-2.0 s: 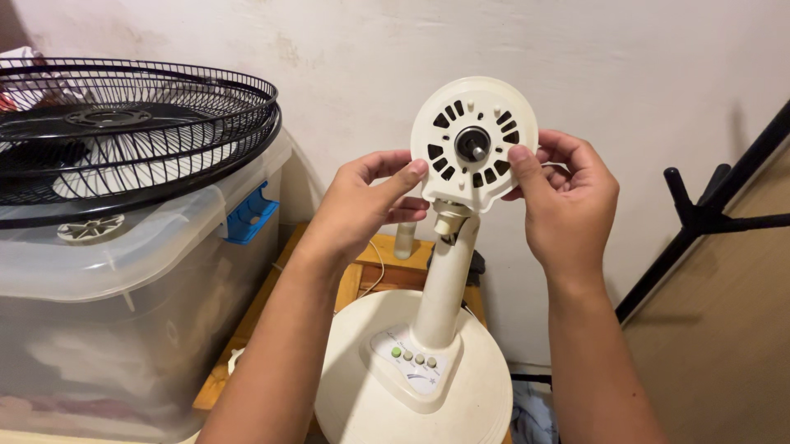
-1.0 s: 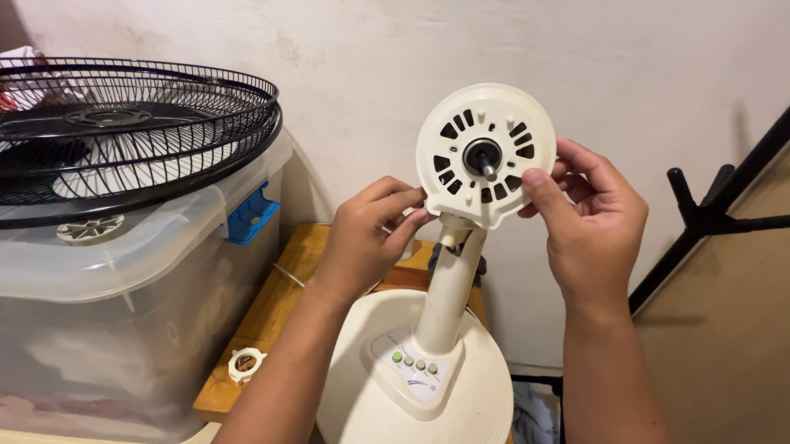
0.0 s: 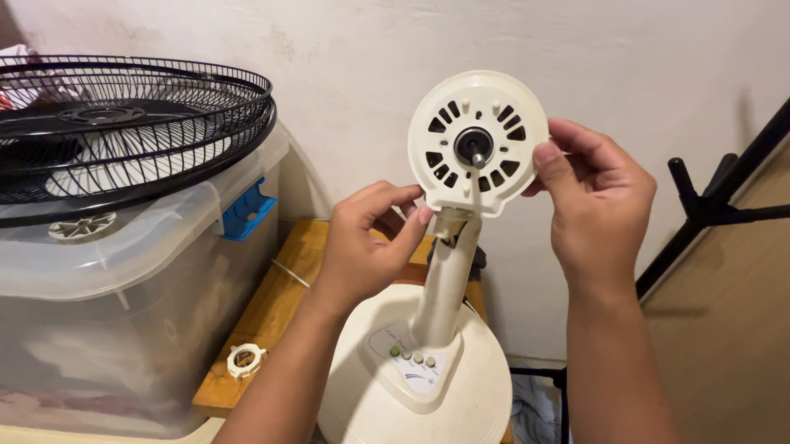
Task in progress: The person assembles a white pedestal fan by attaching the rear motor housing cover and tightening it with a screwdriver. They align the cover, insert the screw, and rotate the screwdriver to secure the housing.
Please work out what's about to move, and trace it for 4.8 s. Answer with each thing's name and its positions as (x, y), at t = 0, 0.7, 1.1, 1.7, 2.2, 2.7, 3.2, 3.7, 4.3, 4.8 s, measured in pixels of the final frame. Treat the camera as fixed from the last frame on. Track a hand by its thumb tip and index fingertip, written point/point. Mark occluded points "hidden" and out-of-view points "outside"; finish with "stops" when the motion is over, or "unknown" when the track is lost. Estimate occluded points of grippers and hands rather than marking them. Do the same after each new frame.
round white vented motor cover: (478, 142) (485, 147) (482, 141) (368, 280) (380, 304) (390, 311) stops
left hand: (426, 212)/(425, 199) (419, 174)/(424, 178) (411, 141)/(422, 146) (312, 250)/(334, 259) (352, 286)/(348, 309) (373, 294)/(350, 277) (435, 207)/(446, 163) (444, 209)/(438, 180) (444, 201)/(437, 177) (445, 195)/(438, 178)
right hand: (540, 141)/(545, 121) (555, 144)/(551, 124) (561, 140)/(563, 109) (561, 223)/(553, 209) (482, 243)/(527, 209) (466, 231)/(534, 188) (508, 196)/(508, 151) (492, 198)/(491, 163) stops

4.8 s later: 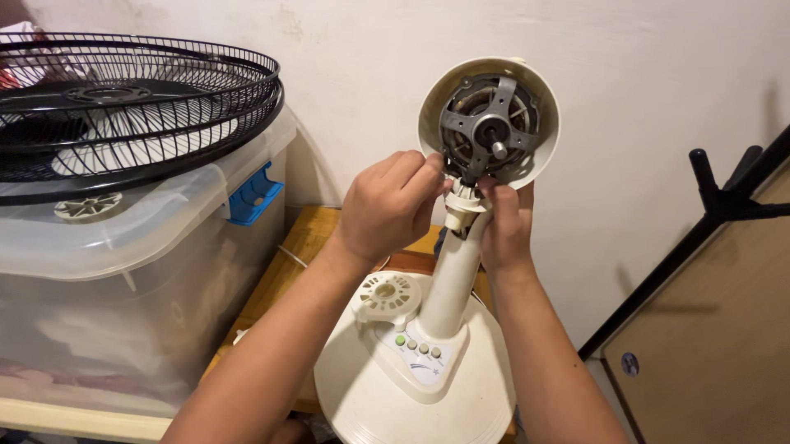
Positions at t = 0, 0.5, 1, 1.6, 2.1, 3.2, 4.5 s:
round white vented motor cover: (386, 295) (386, 295) (386, 295) (394, 287) (321, 256) (296, 265) (490, 121)
left hand: (446, 180)/(439, 161) (437, 196)/(444, 155) (395, 227)/(378, 193) (403, 315)/(385, 258) (283, 250)/(357, 192) (273, 291)/(321, 170) (430, 83)/(448, 47)
right hand: (490, 182)/(491, 149) (498, 175)/(502, 139) (529, 202)/(491, 171) (500, 245)/(498, 216) (471, 291)/(465, 296) (353, 315)/(349, 279) (520, 195)/(509, 174)

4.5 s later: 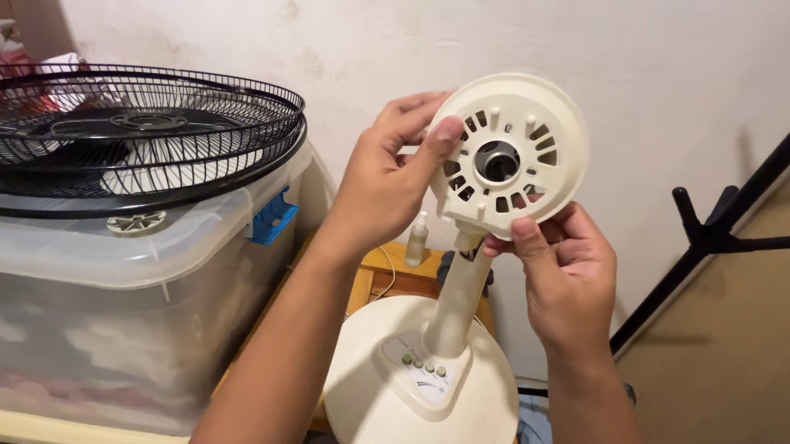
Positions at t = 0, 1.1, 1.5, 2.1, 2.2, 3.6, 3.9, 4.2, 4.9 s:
round white vented motor cover: (507, 155) (499, 169) (494, 166) (495, 164) (496, 164) (488, 165) (484, 167) (480, 164) (481, 160)
left hand: (452, 126)/(464, 99) (458, 151)/(454, 127) (453, 143)/(452, 121) (460, 132)/(473, 108) (461, 134)/(473, 110) (444, 226)/(441, 199) (435, 214)/(445, 211) (438, 212)/(443, 208) (437, 204)/(444, 205)
right hand: (524, 218)/(515, 201) (514, 215)/(535, 197) (513, 209)/(532, 196) (544, 179)/(551, 177) (543, 178)/(553, 174) (536, 140)/(543, 127) (536, 136)/(539, 122) (525, 130)/(529, 114) (524, 127)/(528, 118)

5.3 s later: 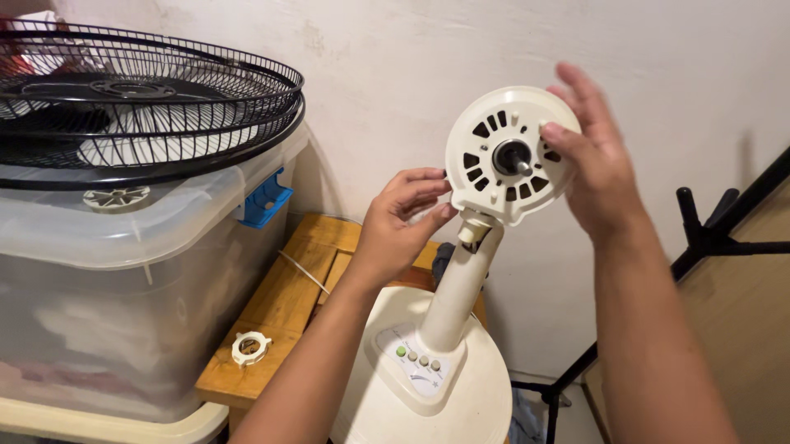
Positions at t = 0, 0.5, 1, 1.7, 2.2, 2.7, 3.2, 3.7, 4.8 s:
left hand: (448, 208)/(451, 187) (449, 209)/(454, 198) (450, 211)/(456, 197) (450, 209)/(456, 201) (458, 220)/(451, 190) (450, 203)/(455, 208) (438, 207)/(443, 201) (455, 200)/(454, 206) (480, 150)/(488, 123)
right hand: (553, 129)/(559, 78) (536, 140)/(545, 92) (539, 133)/(555, 98) (531, 133)/(546, 90) (534, 136)/(548, 93) (541, 98)/(545, 90) (572, 140)/(566, 124) (532, 219)/(530, 210) (571, 175)/(541, 120)

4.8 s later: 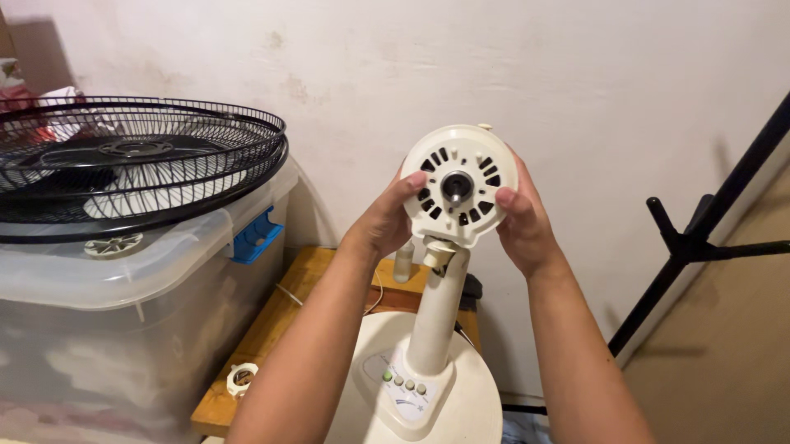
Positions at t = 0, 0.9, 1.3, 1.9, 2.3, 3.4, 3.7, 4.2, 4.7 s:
left hand: (424, 176)/(441, 150) (416, 165)/(435, 138) (414, 235)/(417, 240) (415, 231)/(415, 237) (414, 227)/(416, 227) (423, 201)/(445, 181) (422, 199)/(452, 189) (409, 177)/(446, 170) (414, 173)/(446, 166)
right hand: (500, 190)/(483, 144) (512, 184)/(484, 153) (507, 206)/(484, 162) (511, 185)/(485, 150) (501, 186)/(485, 152) (465, 217)/(475, 163) (453, 221)/(472, 166) (467, 208)/(480, 165) (472, 207)/(480, 166)

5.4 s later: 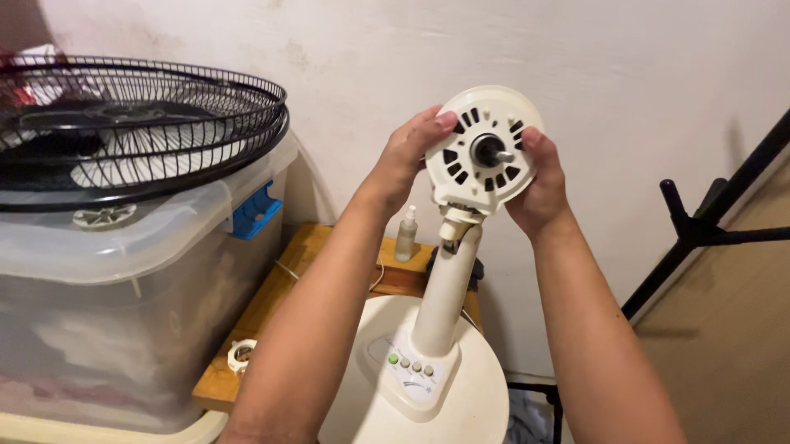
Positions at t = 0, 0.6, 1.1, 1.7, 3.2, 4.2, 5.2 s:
round white vented motor cover: (485, 148) (502, 143) (499, 148) (496, 148) (512, 145) (535, 142) (521, 155)
white pedestal fan body: (444, 291) (440, 274) (433, 275) (435, 271) (443, 265) (450, 268) (452, 270)
left hand: (444, 122)/(462, 117) (490, 142)/(386, 96) (497, 145)/(378, 98) (446, 169)/(383, 108) (452, 216)/(367, 108) (432, 168)/(415, 115) (427, 149)/(411, 114)
right hand: (532, 128)/(488, 117) (534, 118)/(486, 115) (498, 205)/(467, 185) (495, 196)/(475, 179) (503, 207)/(540, 178) (514, 171)/(491, 141) (574, 133)/(501, 118)

